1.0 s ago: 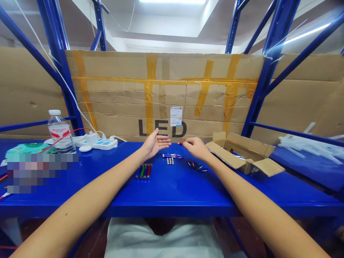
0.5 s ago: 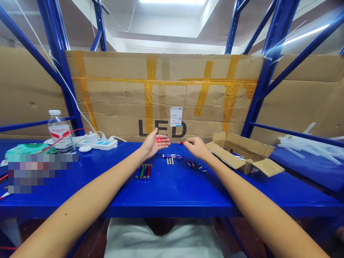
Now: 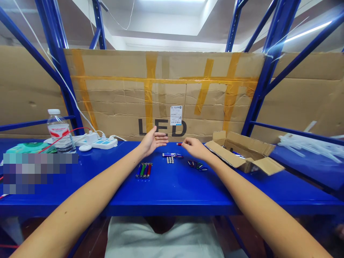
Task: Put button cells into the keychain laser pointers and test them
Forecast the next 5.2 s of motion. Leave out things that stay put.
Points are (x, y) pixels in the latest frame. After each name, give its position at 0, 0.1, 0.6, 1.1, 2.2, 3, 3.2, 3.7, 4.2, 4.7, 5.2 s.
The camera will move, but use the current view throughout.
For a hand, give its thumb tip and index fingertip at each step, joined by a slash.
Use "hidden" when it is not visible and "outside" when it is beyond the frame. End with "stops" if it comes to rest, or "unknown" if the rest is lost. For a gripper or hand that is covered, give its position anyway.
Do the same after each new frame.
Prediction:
red keychain laser pointer: (180, 144) (178, 145) (170, 145) (170, 144) (171, 153) stops
red keychain laser pointer: (149, 170) (149, 170) (149, 170) (149, 170) (149, 170) (149, 170) (149, 170) (149, 170) (152, 172) (174, 168) (184, 146)
left hand: (156, 126)/(165, 134) (164, 130)/(167, 136) (167, 143)/(169, 144) (166, 146)/(167, 145) (166, 152)/(168, 153) (161, 148)/(161, 149) (154, 156)/(155, 157) (152, 162)/(153, 163) (152, 162)/(153, 163) (157, 167)/(158, 167) (169, 155)/(172, 157)
right hand: (182, 144)/(184, 148) (179, 145)/(180, 149) (177, 148)/(175, 143) (179, 145)/(177, 145) (178, 153)/(175, 153) (176, 155)/(175, 151) (178, 159)/(175, 151) (155, 174)/(148, 173) (156, 170)/(154, 172) (177, 174)/(174, 171) (185, 150)/(183, 146)

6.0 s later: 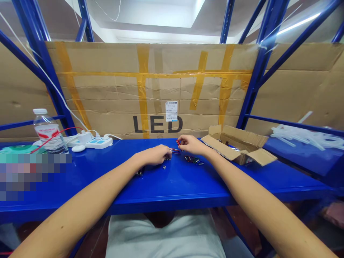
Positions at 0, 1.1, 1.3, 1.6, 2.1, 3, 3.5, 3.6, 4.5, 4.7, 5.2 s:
red keychain laser pointer: (179, 143) (175, 150) (175, 151) (175, 150) (175, 147) stops
left hand: (164, 157)/(170, 160) (162, 167)/(161, 164) (162, 166)/(161, 164) (166, 148)/(168, 150) (172, 146)/(176, 145) (166, 151)/(170, 153) (165, 160)/(167, 161) (166, 161)/(165, 162) (170, 148)/(176, 145) (169, 150)/(171, 152) (167, 160)/(170, 162)
right hand: (180, 147)/(178, 144) (177, 155)/(175, 152) (177, 156)/(175, 153) (177, 156)/(175, 153) (176, 153)/(174, 150) (180, 149)/(177, 148) (180, 151)/(176, 150) (179, 151)/(176, 150) (176, 150)/(175, 147) (179, 150)/(177, 149) (180, 152)/(177, 151)

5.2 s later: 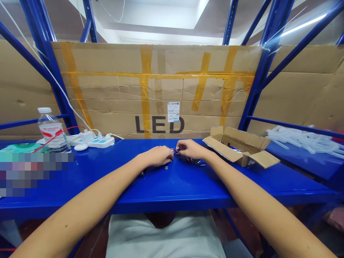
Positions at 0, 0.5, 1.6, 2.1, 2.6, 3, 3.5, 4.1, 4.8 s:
small silver end cap: (167, 168) (167, 168) (167, 167) (169, 142) (170, 143) (171, 142) (172, 146) stops
left hand: (169, 160)/(172, 162) (167, 161)/(168, 163) (166, 168)/(166, 169) (167, 145)/(169, 145) (168, 146)/(169, 146) (169, 144)/(170, 144) (171, 147)/(171, 148) stops
right hand: (182, 152)/(178, 151) (181, 154)/(178, 152) (179, 153)/(177, 150) (178, 151)/(175, 149) (176, 147)/(168, 147) (173, 150)/(170, 145) (175, 147)/(174, 147) (176, 148)/(176, 146) (174, 149)/(174, 149)

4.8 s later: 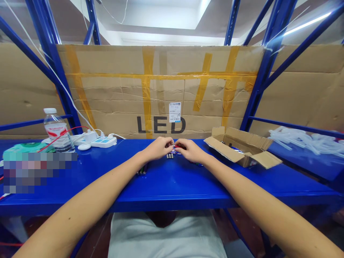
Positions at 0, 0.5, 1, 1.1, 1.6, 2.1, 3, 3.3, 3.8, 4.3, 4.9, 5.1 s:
red keychain laser pointer: (176, 146) (176, 145) (178, 144) (177, 144) (174, 139) (163, 134) (172, 143) (172, 144) (174, 141) (175, 141) (173, 141) (172, 144)
left hand: (173, 147)/(173, 148) (173, 145)/(174, 146) (175, 146)/(175, 147) (174, 146)/(175, 147) (169, 137)/(167, 138) (166, 130)/(167, 133) (177, 145)/(174, 147) (175, 145)/(171, 147) (176, 144)/(178, 138) (175, 144)/(174, 145) (177, 139)/(177, 143) (175, 137)/(177, 139)
right hand: (176, 149)/(176, 149) (177, 145)/(177, 148) (178, 145)/(178, 149) (176, 144)/(177, 148) (186, 134)/(185, 140) (186, 163)/(188, 160) (177, 144)/(182, 145) (177, 145)/(181, 144) (178, 142)/(180, 146) (179, 141)/(179, 143) (174, 145)/(174, 148) (175, 146)/(177, 150)

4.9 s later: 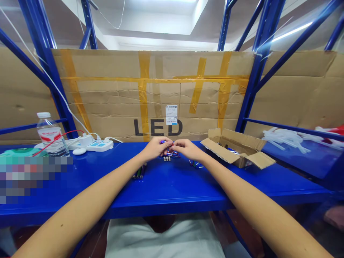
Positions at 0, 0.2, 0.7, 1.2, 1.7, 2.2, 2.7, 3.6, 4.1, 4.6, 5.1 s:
red keychain laser pointer: (169, 143) (169, 147) (176, 142) (175, 142) (175, 143) (174, 144) (175, 143) (175, 142) (176, 142) stops
left hand: (174, 141)/(174, 145) (171, 140)/(173, 142) (149, 124)/(163, 130) (149, 124)/(163, 130) (151, 124)/(164, 132) (152, 124)/(166, 132) (152, 124)/(166, 131) (151, 123)/(167, 130) (152, 124)/(166, 130) (152, 124)/(166, 131) (152, 124)/(166, 133)
right hand: (171, 147)/(171, 151) (171, 149)/(174, 152) (177, 142)/(175, 147) (176, 143)/(176, 148) (175, 143)/(176, 148) (175, 144)/(177, 150) (176, 144)/(177, 149) (176, 143)/(177, 149) (176, 143)/(177, 149) (178, 142)/(178, 147) (181, 141)/(183, 148)

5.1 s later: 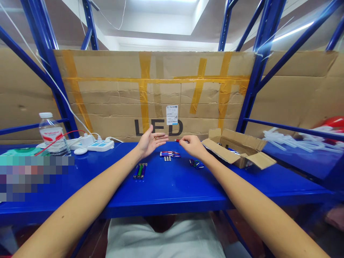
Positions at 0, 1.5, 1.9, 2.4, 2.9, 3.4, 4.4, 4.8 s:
red keychain laser pointer: (179, 140) (179, 141) (172, 143) (172, 143) (169, 141) (168, 148) (168, 151) (166, 151)
left hand: (152, 125)/(166, 133) (153, 125)/(165, 132) (168, 143)/(169, 139) (170, 143)/(171, 145) (165, 141)/(165, 143) (163, 148)/(164, 149) (163, 150)/(163, 152) (159, 149)/(159, 150)
right hand: (181, 141)/(183, 148) (182, 141)/(184, 147) (174, 143)/(175, 149) (176, 145)/(176, 142) (176, 142)/(174, 145) (176, 147)/(174, 149) stops

